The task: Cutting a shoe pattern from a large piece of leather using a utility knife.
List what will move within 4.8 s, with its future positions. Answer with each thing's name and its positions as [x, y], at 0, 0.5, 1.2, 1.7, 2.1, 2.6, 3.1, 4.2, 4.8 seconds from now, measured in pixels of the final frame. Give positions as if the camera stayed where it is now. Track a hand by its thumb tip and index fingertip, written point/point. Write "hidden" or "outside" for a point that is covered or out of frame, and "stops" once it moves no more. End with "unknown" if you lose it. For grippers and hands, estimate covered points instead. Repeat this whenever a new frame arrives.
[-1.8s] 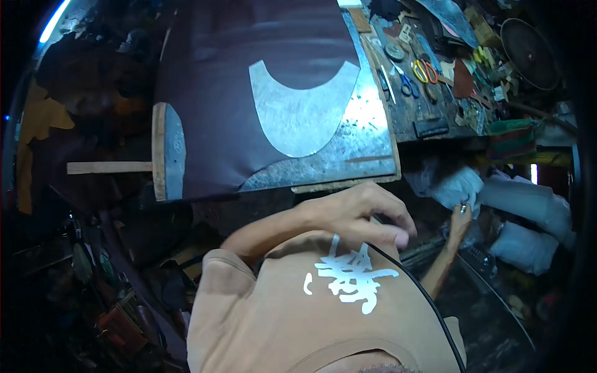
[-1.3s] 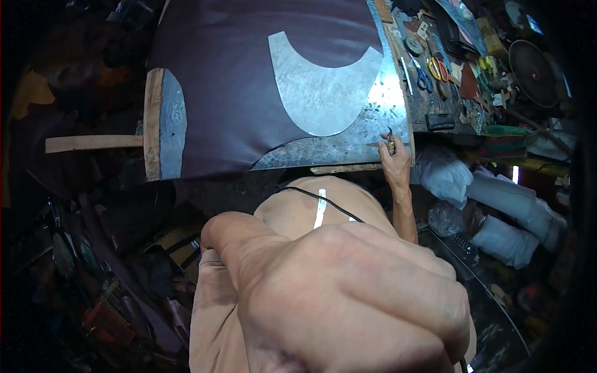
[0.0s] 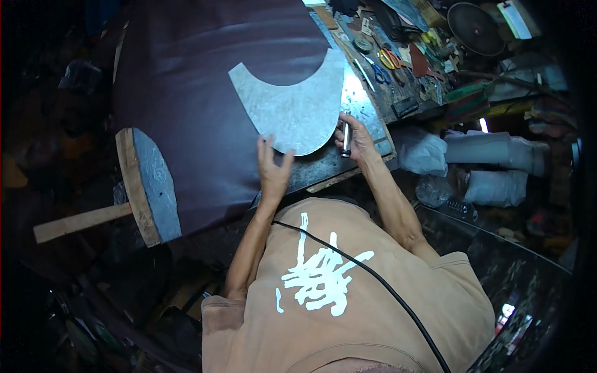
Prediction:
curved metal shoe pattern template: [294, 116] [283, 110] [191, 152] [191, 149] [183, 173] [186, 159] [181, 92] [288, 58] [288, 58]
utility knife: [346, 138] [342, 139] [357, 121] [351, 39] outside [410, 28] [388, 23] [339, 51] [336, 48]
curved maroon leather cutout: hidden [302, 153] [311, 122] [347, 51] outside [388, 10] [393, 6] stops
large maroon leather hide: [210, 65] [210, 65] [210, 65] [210, 65] [210, 65] [210, 65] [210, 65] [202, 45] [200, 48]
left hand: [292, 151]/[272, 136] [263, 132]/[261, 126] [193, 194]/[188, 189] [190, 193]/[189, 193] [182, 213]/[182, 214] [182, 204]/[182, 205] [173, 153]/[160, 151] [179, 199]/[165, 211] [204, 242]/[215, 220]
right hand: [343, 114]/[338, 118] [339, 112]/[333, 121] [349, 121]/[350, 114] [353, 44]/[345, 31] outside [405, 21]/[405, 22] [377, 21]/[375, 19] [331, 53]/[335, 48] [329, 51]/[335, 48]

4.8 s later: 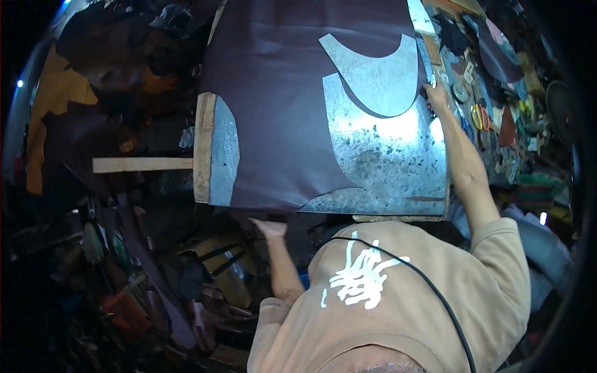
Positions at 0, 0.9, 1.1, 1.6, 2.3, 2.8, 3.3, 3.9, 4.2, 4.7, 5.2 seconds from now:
curved metal shoe pattern template: [382, 84] [382, 84] [382, 84] [382, 84] [382, 84] [382, 84] [391, 133] [386, 162] [385, 161] [380, 157] [390, 146]
utility knife: [433, 84] [436, 88] [426, 86] [431, 93] [436, 92] [441, 92] [447, 134] [442, 164] [412, 187] [428, 193] [440, 180]
large maroon leather hide: [298, 42] [303, 25] [305, 14] outside [297, 5] outside [308, 20] [336, 63] [336, 63] [336, 63] [328, 70]
left hand: [246, 216]/[264, 200] [204, 239]/[208, 221] [139, 110]/[145, 99] [223, 77]/[221, 90] [189, 81]/[199, 86] [172, 87]/[173, 84] [150, 144]/[151, 141] [212, 171]/[202, 167] [356, 184]/[360, 159] [346, 172]/[335, 146] [256, 179]/[240, 176]
right hand: [425, 85]/[432, 83] [428, 89]/[434, 88] [421, 87]/[429, 81] [424, 93]/[434, 89] [427, 90]/[438, 90] [431, 88]/[435, 99] [436, 130]/[441, 145] [434, 165]/[445, 163] [405, 186]/[419, 178] [422, 177]/[423, 176] [434, 170]/[434, 162]

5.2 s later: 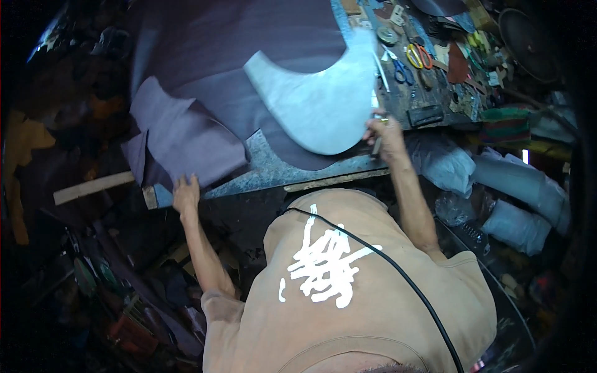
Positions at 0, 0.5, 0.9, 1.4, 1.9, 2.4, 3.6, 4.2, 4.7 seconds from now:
curved metal shoe pattern template: [319, 108] [308, 120] [307, 126] [303, 123] [309, 124] [303, 127] [312, 128] [309, 130] [307, 130]
utility knife: [380, 131] [359, 121] [356, 129] [353, 126] [367, 70] [360, 67] [367, 64] [365, 64] [360, 67]
large maroon leather hide: [229, 51] [233, 53] [216, 78] [230, 52] [234, 42] stops
left hand: [193, 174]/[181, 175] [252, 111]/[244, 96] [187, 133]/[180, 126] [173, 149]/[163, 151] [255, 108]/[234, 80] [253, 115]/[234, 83] [259, 114]/[236, 85] [258, 119]/[236, 88] [256, 120]/[237, 92]
right hand: [369, 121]/[370, 113] [350, 126]/[360, 101] [348, 134]/[358, 111] [346, 134]/[356, 114] [355, 71]/[366, 59] [350, 73]/[354, 57] [352, 69]/[353, 53] [351, 71]/[352, 53] [351, 72]/[353, 58]

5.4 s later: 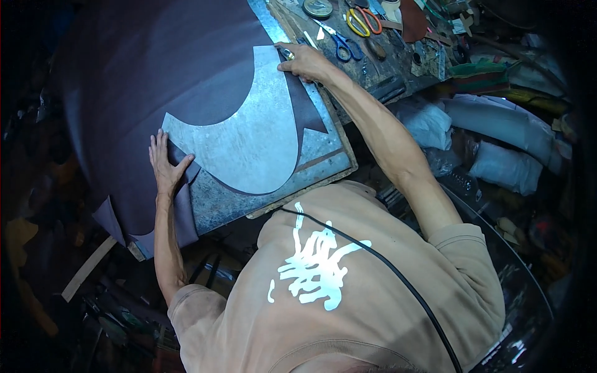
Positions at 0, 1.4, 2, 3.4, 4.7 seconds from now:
curved metal shoe pattern template: [247, 147] [251, 146] [259, 140] stops
utility knife: [288, 55] [302, 47] [179, 136] [186, 127] [227, 174]
left hand: [192, 156]/[166, 132] [198, 149]/[176, 127] [182, 76]/[192, 87] [189, 98]/[189, 104] [221, 149]/[203, 110]
right hand: [280, 68]/[277, 45] [285, 56]/[290, 35] [185, 142]/[176, 129] [189, 135]/[188, 126] [232, 180]/[228, 168]

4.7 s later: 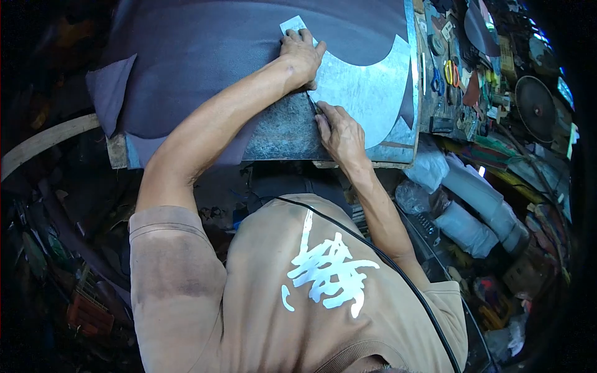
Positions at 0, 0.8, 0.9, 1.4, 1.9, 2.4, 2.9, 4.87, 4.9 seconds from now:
utility knife: [318, 110] [340, 144] [342, 146] [351, 152] [366, 152] [370, 149] [379, 144] [296, 19] [296, 19]
left hand: [310, 85]/[319, 41] [328, 111]/[334, 74] [333, 120]/[336, 80] [334, 130]/[337, 82] [332, 128]/[338, 80] [350, 138]/[348, 93] unknown
right hand: [321, 118]/[321, 105] [346, 151]/[343, 139] [345, 151]/[342, 139] [357, 158]/[351, 146] [374, 157]/[366, 148] [378, 153]/[371, 145] [389, 146]/[378, 138] [295, 21]/[285, 18] [295, 22]/[285, 18]

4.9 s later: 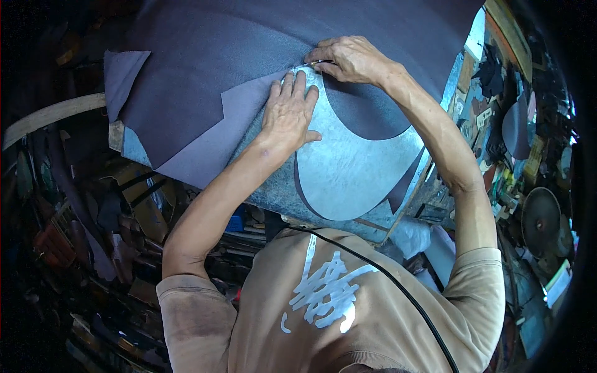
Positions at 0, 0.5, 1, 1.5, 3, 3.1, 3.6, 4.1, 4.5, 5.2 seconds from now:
utility knife: [321, 62] [316, 63] [342, 57] [341, 60] [334, 102] [337, 108] [347, 127] [360, 141] [367, 141] [393, 137]
left hand: [317, 134]/[313, 87] [315, 133]/[311, 86] [315, 135]/[312, 88] [314, 134]/[312, 87] [314, 136]/[317, 84] [314, 135]/[317, 83] [313, 157]/[324, 124] [327, 172]/[343, 135] [336, 156]/[353, 140] [346, 156]/[372, 145]
right hand: [318, 66]/[310, 57] [320, 63]/[312, 56] [342, 60]/[334, 51] [346, 62]/[336, 52] [333, 104]/[335, 92] [334, 112]/[335, 100] [345, 130]/[344, 116] [361, 145]/[359, 133] [372, 148]/[368, 136] [403, 141]/[395, 135]

